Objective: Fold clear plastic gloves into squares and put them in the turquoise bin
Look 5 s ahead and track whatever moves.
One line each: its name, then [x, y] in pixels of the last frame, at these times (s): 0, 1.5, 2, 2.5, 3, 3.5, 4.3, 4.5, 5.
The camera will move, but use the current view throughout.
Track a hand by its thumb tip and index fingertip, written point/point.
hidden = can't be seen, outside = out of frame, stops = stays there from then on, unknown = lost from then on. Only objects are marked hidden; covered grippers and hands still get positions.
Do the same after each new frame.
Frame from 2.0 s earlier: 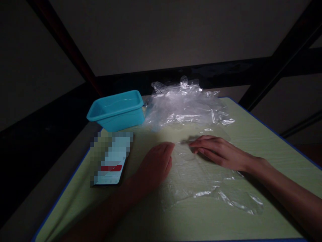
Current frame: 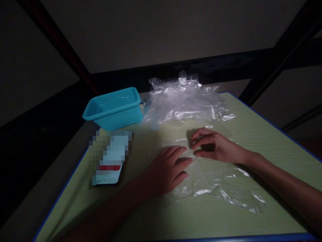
clear plastic glove: [199, 169] [200, 170] [199, 170] [201, 170] [200, 170] [202, 172] [201, 161] stops
left hand: [187, 174]/[191, 162] [187, 173]/[192, 162] [186, 173]/[191, 161] [186, 173]/[191, 162] [185, 173]/[191, 164] [185, 169]/[190, 169] [194, 192]/[203, 195] [203, 205]/[212, 205] [206, 207]/[213, 202]
right hand: [194, 155]/[192, 153] [203, 159]/[196, 158] [201, 157]/[197, 159] [203, 155]/[197, 157] [249, 185]/[233, 189] [260, 207]/[256, 219] [204, 155]/[197, 153] [208, 153]/[202, 148] [210, 170]/[196, 148]

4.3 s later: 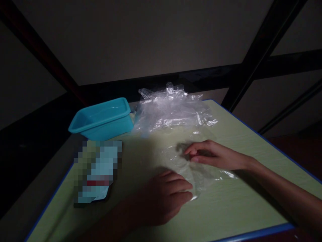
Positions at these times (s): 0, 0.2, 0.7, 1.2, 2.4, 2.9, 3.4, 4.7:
clear plastic glove: [189, 167] [189, 165] [188, 165] [187, 166] [186, 170] [186, 171] [185, 172] [185, 175]
left hand: [184, 198]/[192, 200] [192, 210]/[200, 209] [195, 213]/[202, 207] [196, 213]/[202, 207] [165, 164]/[169, 151] [157, 159]/[160, 148] [170, 177]/[172, 152] [170, 174]/[167, 159]
right hand: [191, 160]/[185, 158] [194, 158]/[189, 153] [197, 175]/[183, 154] [203, 181]/[182, 150] [207, 137]/[196, 130] [202, 139]/[194, 134] stops

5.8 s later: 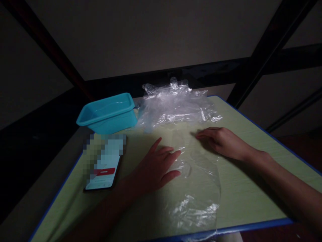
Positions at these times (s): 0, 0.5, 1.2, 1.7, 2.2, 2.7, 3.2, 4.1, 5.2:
clear plastic glove: [191, 178] [191, 181] [191, 181] [191, 180] [192, 181] [192, 181] [191, 181] [192, 182] [190, 191]
left hand: [180, 172]/[181, 155] [173, 166]/[177, 157] [167, 159]/[169, 157] [175, 166]/[181, 149] [177, 169]/[185, 151] [177, 169]/[186, 152] [176, 169]/[185, 151] [177, 168]/[184, 150] outside/[182, 197]
right hand: [209, 140]/[194, 139] [206, 142]/[187, 133] [203, 139]/[189, 134] [198, 142]/[187, 137] [198, 159]/[186, 132] [210, 172]/[188, 135] [203, 155]/[190, 129] [200, 156]/[188, 133] [216, 233]/[191, 202]

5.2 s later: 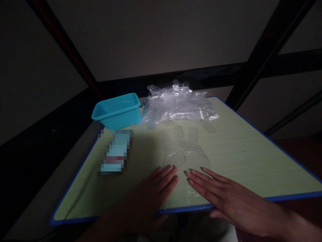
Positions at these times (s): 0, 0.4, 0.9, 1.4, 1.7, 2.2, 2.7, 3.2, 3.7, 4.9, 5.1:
clear plastic glove: [187, 176] [188, 176] [187, 176] [187, 174] [186, 172] [186, 159] [185, 148] [184, 142] stops
left hand: [163, 216]/[180, 180] [173, 219]/[181, 178] [171, 181]/[180, 172] [170, 179]/[181, 173] [171, 178]/[180, 174] [170, 167]/[176, 168] [172, 147]/[172, 155] [168, 143]/[169, 148] [172, 141]/[168, 147] [174, 153]/[171, 153] [175, 150]/[171, 149]
right hand: [208, 210]/[187, 184] [211, 205]/[189, 185] [214, 210]/[192, 184] [210, 185]/[192, 168] [207, 178]/[187, 166] [205, 166]/[190, 162] [196, 141]/[191, 151] [193, 137]/[194, 144] [192, 140]/[196, 145] [191, 138]/[194, 143] [192, 143]/[189, 146]

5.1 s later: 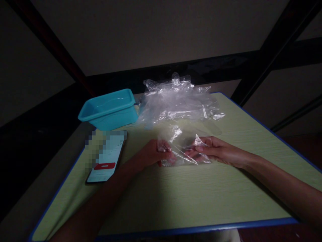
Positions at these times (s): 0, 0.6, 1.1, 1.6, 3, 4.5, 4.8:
left hand: [174, 156]/[169, 154] [173, 153]/[170, 153] [169, 156]/[165, 144] [169, 162]/[167, 143] [167, 154]/[160, 131] [190, 193]/[192, 159] unknown
right hand: [194, 149]/[190, 152] [193, 149]/[191, 151] [192, 146]/[191, 148] [193, 147]/[191, 148] [197, 139]/[200, 125] [197, 142]/[196, 143] [197, 144]/[194, 143]

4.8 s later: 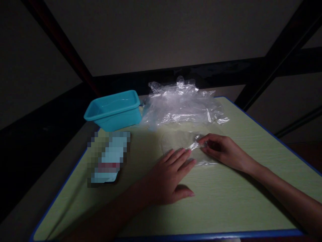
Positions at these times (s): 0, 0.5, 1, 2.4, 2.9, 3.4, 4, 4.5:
clear plastic glove: [185, 147] [185, 147] [185, 148] [186, 150] [186, 150] [185, 151] [187, 152] [190, 152]
right hand: [201, 148]/[198, 146] [205, 149]/[202, 139] [207, 160]/[201, 142] [207, 164]/[199, 146] [207, 163]/[199, 147] [207, 164]/[199, 147] [208, 163]/[199, 144] [212, 165]/[200, 145]

